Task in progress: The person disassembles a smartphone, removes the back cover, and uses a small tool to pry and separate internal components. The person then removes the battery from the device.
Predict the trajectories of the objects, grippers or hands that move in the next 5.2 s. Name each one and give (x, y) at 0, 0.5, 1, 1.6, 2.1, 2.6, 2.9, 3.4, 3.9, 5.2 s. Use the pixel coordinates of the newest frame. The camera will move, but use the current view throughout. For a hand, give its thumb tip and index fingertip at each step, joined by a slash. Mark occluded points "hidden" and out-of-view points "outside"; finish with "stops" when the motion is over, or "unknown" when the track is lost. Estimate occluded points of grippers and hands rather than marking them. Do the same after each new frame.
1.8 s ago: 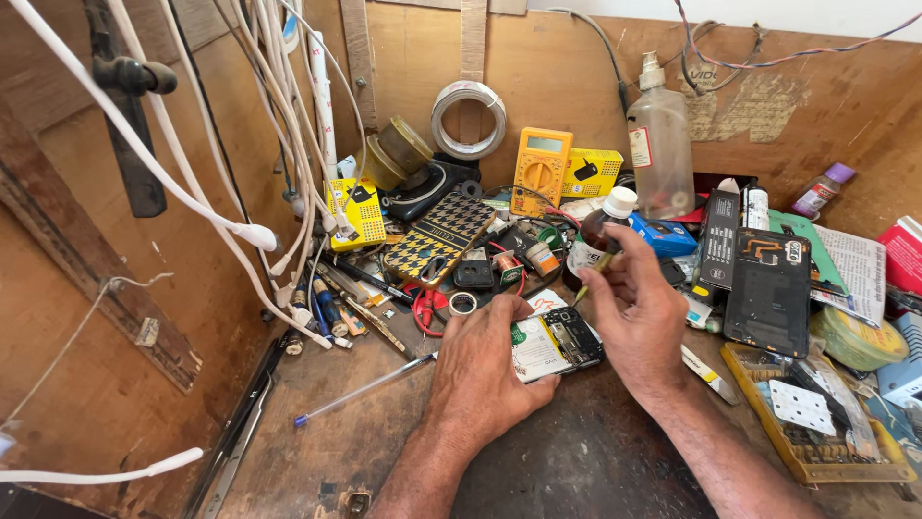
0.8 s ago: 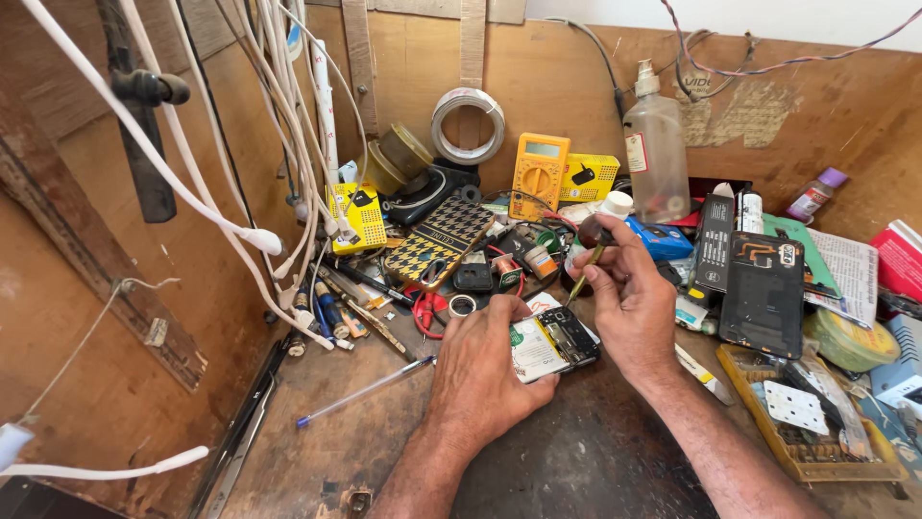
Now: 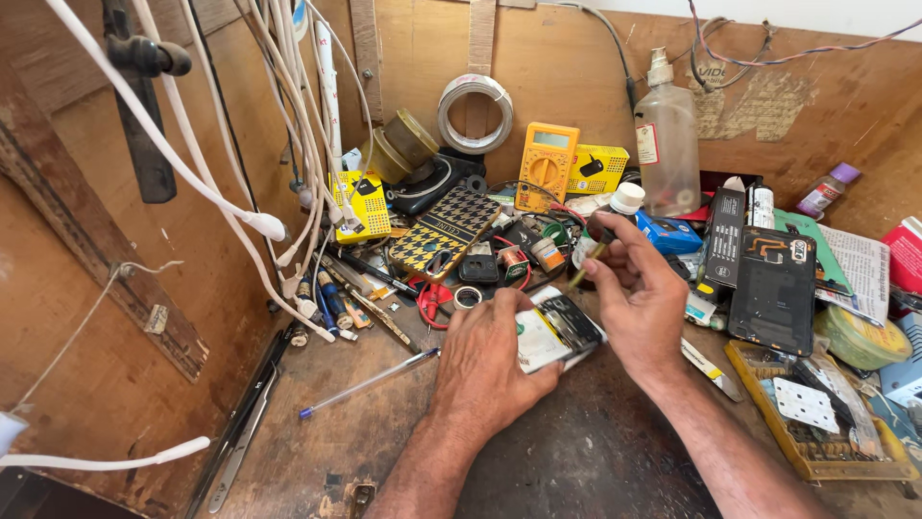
opened smartphone with white battery: (555, 333) (563, 347) stops
small brass screwdriver: (589, 259) (598, 271) (604, 266) (606, 268) (605, 267) (629, 264) (629, 252) (602, 293) (589, 292) (778, 299)
black and silver motherboard cover plate: (573, 321) (585, 337) stops
right hand: (588, 264)/(601, 216) (589, 269)/(603, 217) (601, 258)/(611, 213) (610, 262)/(619, 212) (598, 271)/(616, 218) (627, 266)/(655, 208) (623, 265)/(636, 221) (593, 307)/(601, 301) (581, 307)/(595, 299) (759, 310)/(765, 301)

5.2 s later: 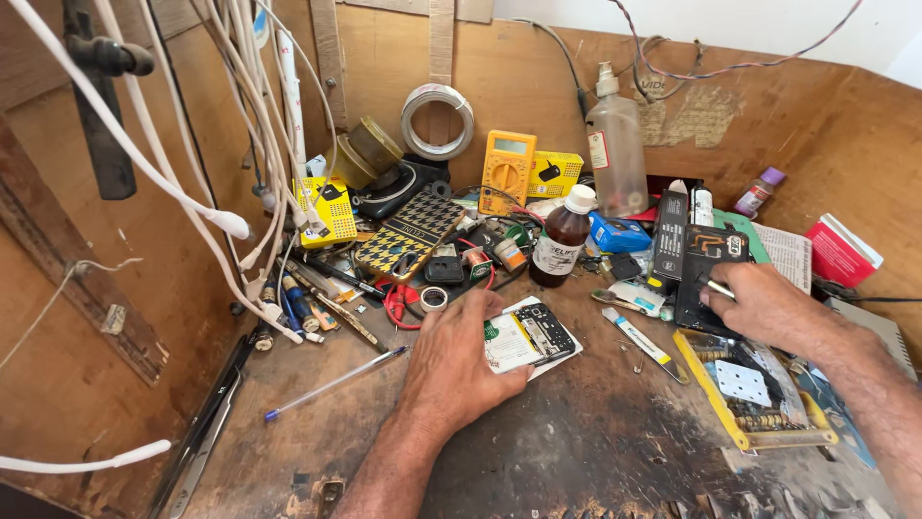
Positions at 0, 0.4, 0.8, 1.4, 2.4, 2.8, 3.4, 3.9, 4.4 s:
opened smartphone with white battery: (526, 339) (527, 338) (526, 337) (511, 333) (504, 336) (505, 336) (521, 331) stops
small brass screwdriver: (719, 288) (734, 279) (673, 283) (543, 307) (521, 321) (524, 321) (619, 249) (592, 263) (586, 274)
black and silver motherboard cover plate: (549, 329) (550, 329) (547, 326) (525, 312) hidden hidden (542, 319) stops
left hand: (522, 371)/(494, 303) (523, 374)/(494, 301) (523, 370)/(492, 297) (518, 367)/(488, 295) (518, 367)/(490, 302) (516, 368)/(498, 317) (520, 366)/(496, 297) (520, 362)/(490, 286) (517, 362)/(486, 285)
right hand: (703, 299)/(708, 291) (713, 289)/(723, 281) (640, 296)/(651, 293) (530, 341)/(547, 324) (529, 339)/(537, 318) (530, 333)/(536, 314) (611, 249)/(592, 248) (585, 265)/(610, 229) (583, 276)/(607, 228)

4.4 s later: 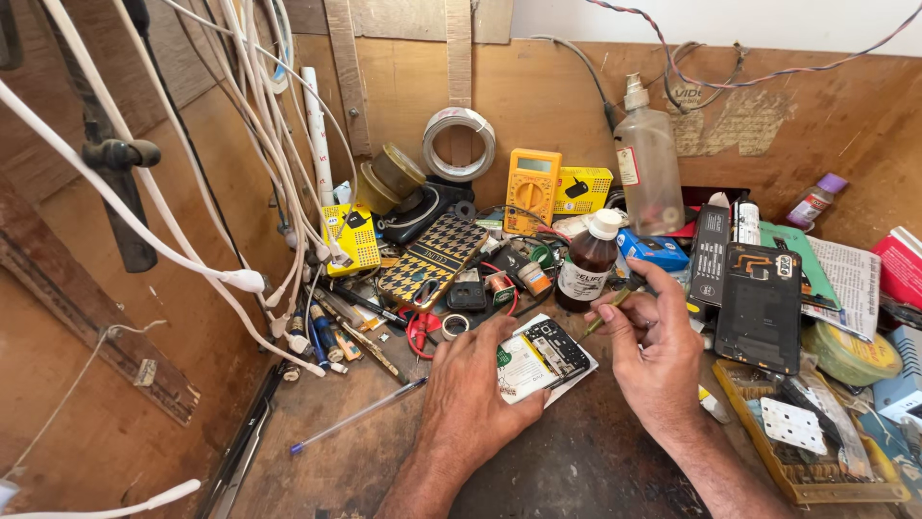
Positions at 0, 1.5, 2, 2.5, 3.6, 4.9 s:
small brass screwdriver: (609, 307) (585, 303) (584, 301) (582, 288) (828, 281) (827, 279)
right hand: (606, 310)/(631, 260) (577, 313)/(592, 258) (582, 308)/(593, 254) (580, 290)/(603, 241) (838, 266)/(824, 271) (792, 282)/(792, 285)

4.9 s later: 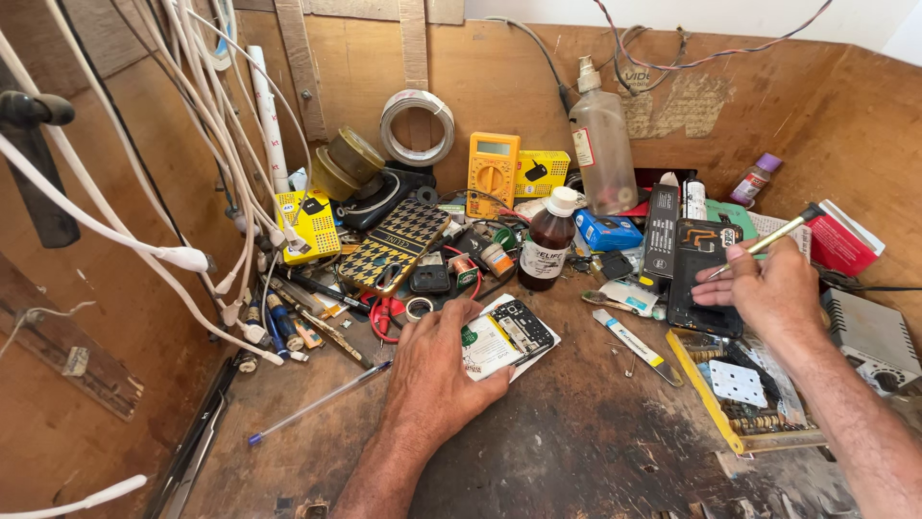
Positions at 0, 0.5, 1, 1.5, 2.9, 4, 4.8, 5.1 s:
opened smartphone with white battery: (504, 340) (503, 340) (493, 339) (486, 344) (500, 339) (496, 329) (486, 314) (490, 315)
small brass screwdriver: (764, 244) (697, 255) (528, 309) (503, 310) (588, 271) (584, 300) (627, 281) (608, 296)
black and silver motherboard cover plate: (526, 327) (525, 326) (516, 320) hidden (556, 309) (558, 316) (581, 304) (576, 303)
left hand: (506, 378)/(475, 303) (504, 374)/(472, 303) (501, 373)/(468, 301) (499, 375)/(460, 302) (499, 375)/(471, 308) (500, 369)/(467, 298) (495, 350)/(454, 292) (499, 353)/(457, 292)
right hand: (733, 248)/(734, 252) (659, 268)/(646, 272) (522, 341)/(538, 330) (513, 343)/(524, 329) (578, 301)/(586, 288) (560, 329)/(581, 307) (617, 294)/(630, 277) (580, 320)/(610, 313)

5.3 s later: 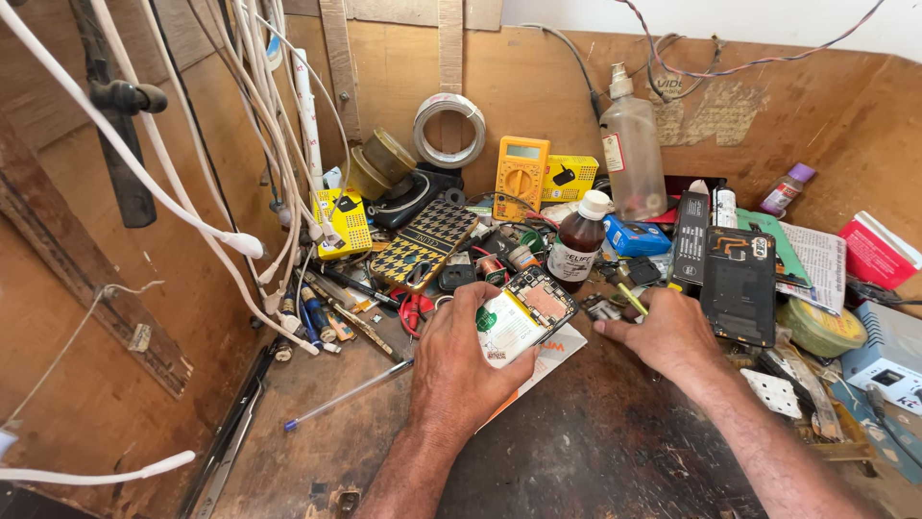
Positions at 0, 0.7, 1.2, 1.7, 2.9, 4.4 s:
opened smartphone with white battery: (523, 316) (523, 317) (526, 320) (515, 309) (512, 315) (513, 337)
small brass screwdriver: (631, 297) (802, 247) (791, 259) (633, 323) (644, 333) (616, 354)
black and silver motherboard cover plate: (601, 310) (742, 270) (739, 288) (744, 295) stops
left hand: (529, 353)/(492, 293) (528, 353)/(493, 293) (530, 356)/(493, 293) (529, 342)/(478, 285) (508, 300)/(491, 277) (515, 312)/(483, 262)
right hand: (598, 329)/(633, 322) (755, 280)/(773, 271) (743, 286)/(808, 268) (628, 334)/(637, 326) (630, 327)/(648, 317) (515, 311)/(515, 282)

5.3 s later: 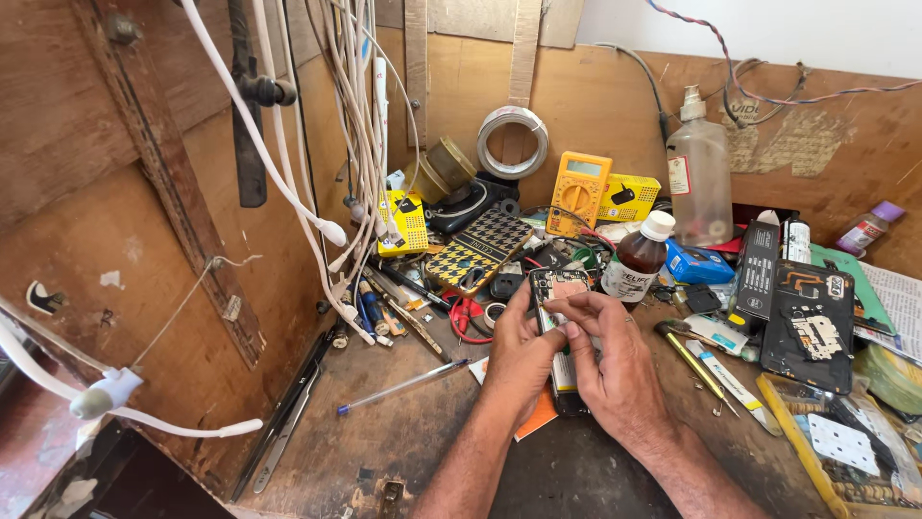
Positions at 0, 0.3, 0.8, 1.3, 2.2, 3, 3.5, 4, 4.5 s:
left hand: (566, 329)/(543, 272) (565, 333)/(555, 274) (554, 319)/(549, 286) (553, 318)/(549, 288) (556, 321)/(553, 291) stops
right hand: (572, 326)/(579, 299) (567, 331)/(564, 303) (599, 321)/(610, 298) (599, 323)/(606, 305) (609, 309)/(601, 303) (596, 305)/(592, 302) (607, 296)/(595, 299) (586, 307)/(606, 299) (583, 312)/(604, 302)

